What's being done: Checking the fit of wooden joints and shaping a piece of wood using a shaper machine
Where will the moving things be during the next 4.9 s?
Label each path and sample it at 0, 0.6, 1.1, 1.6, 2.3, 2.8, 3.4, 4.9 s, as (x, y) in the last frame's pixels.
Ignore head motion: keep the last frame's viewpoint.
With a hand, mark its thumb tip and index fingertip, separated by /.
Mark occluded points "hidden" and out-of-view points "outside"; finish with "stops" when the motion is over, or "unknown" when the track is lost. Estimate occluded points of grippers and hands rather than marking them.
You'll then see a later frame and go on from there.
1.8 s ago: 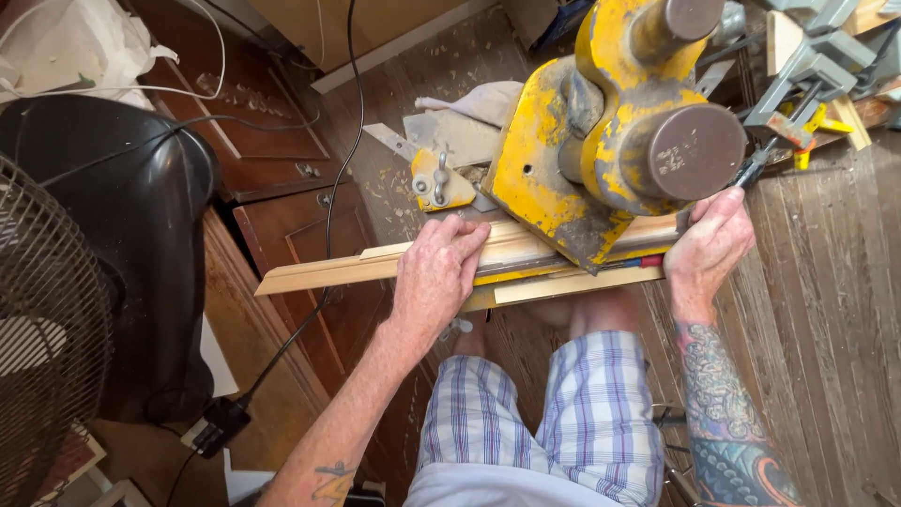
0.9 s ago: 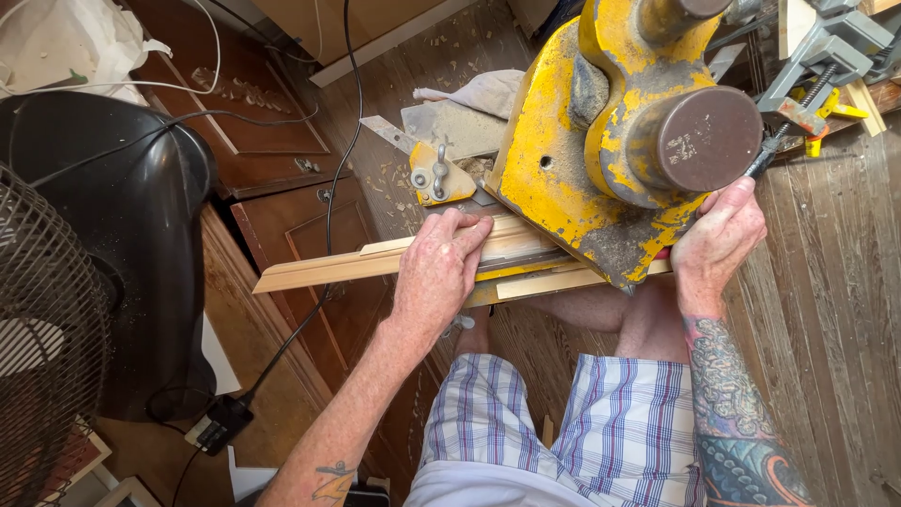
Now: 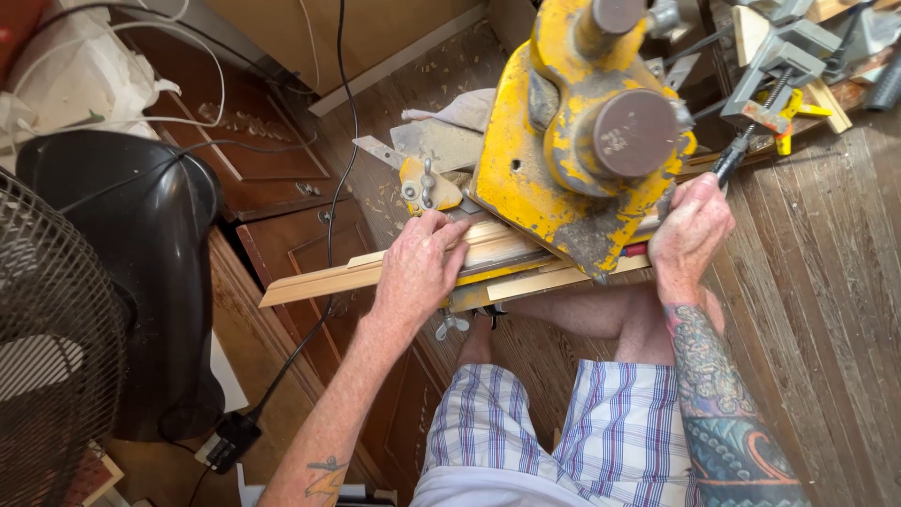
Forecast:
short mitered wooden strip: (458, 234) (445, 231) (409, 304) (473, 322) (867, 383) outside (737, 235) (784, 270)
short mitered wooden strip: (566, 276) (566, 276) (565, 281) (608, 357) (898, 243) outside (739, 217) (753, 259)
left hand: (466, 245)/(461, 223) (432, 260)/(454, 231) (415, 316)/(442, 296) (465, 379)/(494, 307) outside outside (764, 312)/(819, 224) (849, 342)/outside
right hand: (713, 180)/(671, 215) (707, 180)/(673, 204) (567, 303)/(566, 286) (624, 388)/(621, 357) outside outside (672, 263)/(721, 234) (729, 288)/(801, 270)

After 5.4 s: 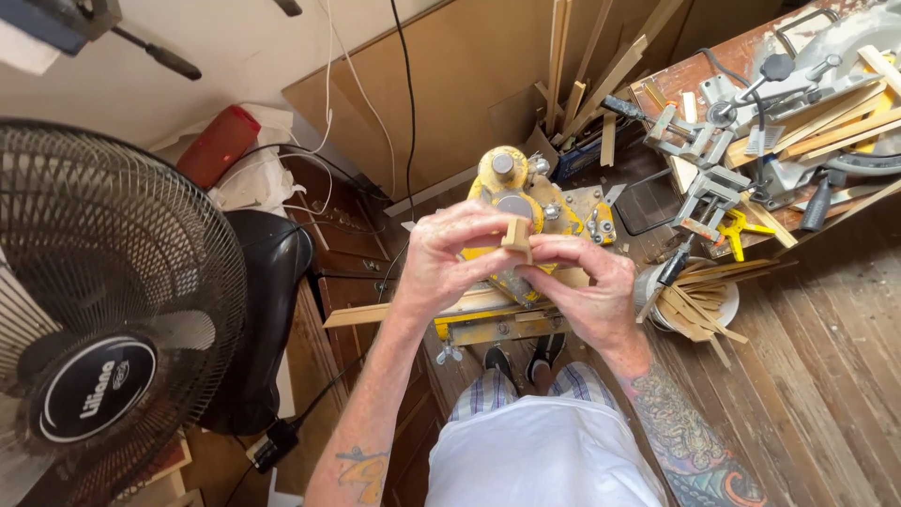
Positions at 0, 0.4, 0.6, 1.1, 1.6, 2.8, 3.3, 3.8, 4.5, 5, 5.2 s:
short mitered wooden strip: (512, 237) (536, 235) (533, 235) (532, 230) (522, 234) (402, 320) (404, 314) (381, 325) (436, 298) (438, 296) (433, 290)
short mitered wooden strip: (524, 239) (546, 238) (543, 236) (542, 231) (533, 236) (515, 338) (500, 323) stops
left hand: (513, 256)/(516, 220) (528, 260)/(530, 222) (526, 261)/(525, 222) (534, 258)/(525, 224) (522, 261)/(514, 225) (439, 308)/(451, 292) (435, 308)/(443, 296) (404, 328)/(408, 323) (460, 297)/(468, 295) (459, 294)/(466, 289) (454, 289)/(458, 281)
right hand: (518, 265)/(530, 251) (527, 266)/(544, 255) (522, 271)/(536, 253) (514, 271)/(531, 270) (513, 275)/(529, 266) (526, 348)/(508, 336) (497, 336)/(487, 324) (449, 309)/(442, 288) (465, 304)/(461, 276) (472, 312)/(471, 295) (478, 317)/(475, 303)

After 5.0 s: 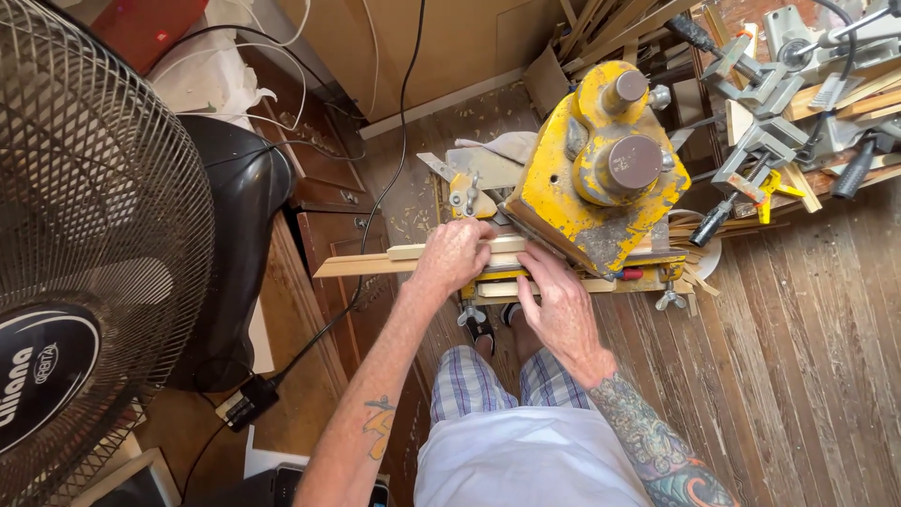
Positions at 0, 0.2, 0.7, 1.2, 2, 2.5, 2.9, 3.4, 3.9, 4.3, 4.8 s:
short mitered wooden strip: (459, 248) (453, 241) (441, 242) (443, 241) (467, 243) (480, 242) (490, 243) stops
left hand: (486, 247)/(493, 241) (478, 241)/(482, 232) (466, 248)/(467, 237) (469, 241)/(477, 243) (491, 238)/(499, 235) (498, 241)/(506, 237) (507, 248)/(508, 233) stops
right hand: (518, 276)/(517, 255) (526, 283)/(522, 265) (490, 270)/(486, 245) (506, 273)/(505, 252) (704, 264)/(695, 256) (703, 216)/(690, 232) (704, 214)/(686, 243) (704, 217)/(683, 244) (703, 214)/(676, 216) (702, 214)/(670, 217) (701, 213)/(668, 215)

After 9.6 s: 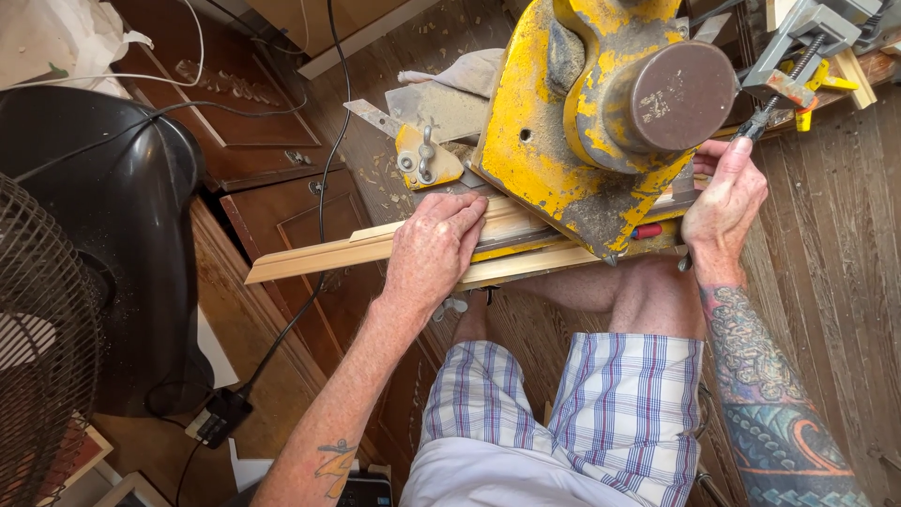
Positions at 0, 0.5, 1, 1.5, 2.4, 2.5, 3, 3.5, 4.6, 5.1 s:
short mitered wooden strip: (460, 215) (462, 215) (461, 215) (461, 215) (459, 215) (458, 215) (461, 215) (450, 215) (401, 214) (470, 385)
short mitered wooden strip: (534, 262) (534, 262) (534, 262) (534, 262) (534, 262) (534, 262) (534, 262) (534, 262) (540, 274) (558, 374)
left hand: (483, 217)/(483, 200) (482, 219)/(485, 202) (481, 217)/(485, 202) (481, 219)/(485, 201) (480, 219)/(484, 202) (479, 218)/(484, 202) (482, 215)/(484, 199) (483, 220)/(478, 207) (423, 241)/(438, 230) (458, 438)/(456, 424)
right hand: (747, 144)/(692, 149) (746, 143)/(691, 147) (747, 143)/(688, 149) (747, 144)/(692, 150) (747, 144)/(691, 151) (745, 144)/(692, 151) (750, 145)/(691, 149) (748, 143)/(689, 150) (554, 280)/(540, 265) (570, 355)/(565, 349)

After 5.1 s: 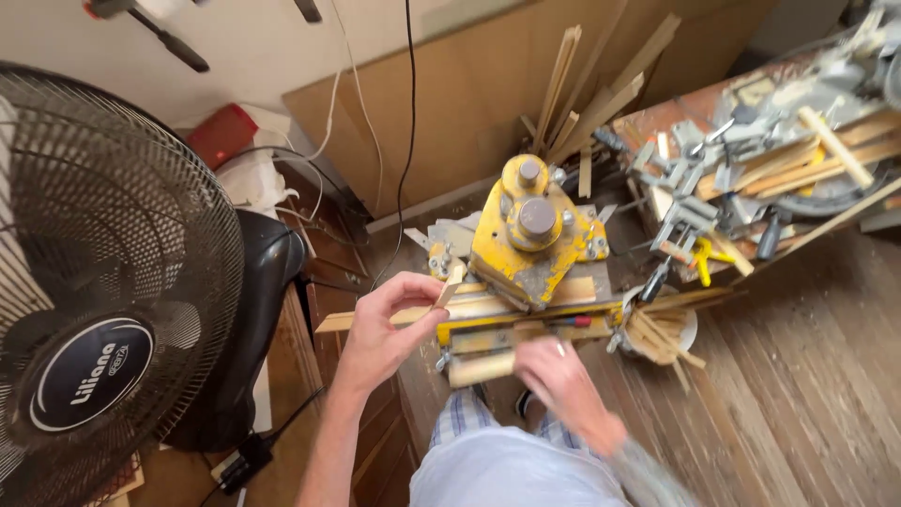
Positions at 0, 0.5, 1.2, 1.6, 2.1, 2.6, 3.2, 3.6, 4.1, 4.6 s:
short mitered wooden strip: (450, 286) (579, 244) (570, 251) (568, 252) (556, 246) (553, 246) (583, 306) (582, 320) (558, 265) (544, 250)
short mitered wooden strip: (507, 365) (595, 244) (584, 251) (581, 253) (566, 249) (565, 249) (596, 302) (592, 320) (567, 264) (554, 247)
left hand: (444, 314)/(444, 300) (575, 274)/(574, 234) (568, 275)/(567, 236) (565, 272)/(570, 234) (558, 270)/(565, 229) (556, 274)/(563, 231) (575, 312)/(588, 270) (587, 317)/(598, 264) (576, 247)/(569, 199) (547, 226)/(525, 182)
right hand: (521, 372)/(517, 366) (560, 274)/(570, 251) (559, 276)/(568, 253) (558, 274)/(567, 254) (548, 272)/(561, 246) (551, 281)/(567, 250) (599, 342)/(615, 322) (576, 353)/(590, 313) (544, 304)/(559, 259) (559, 327)/(587, 306)

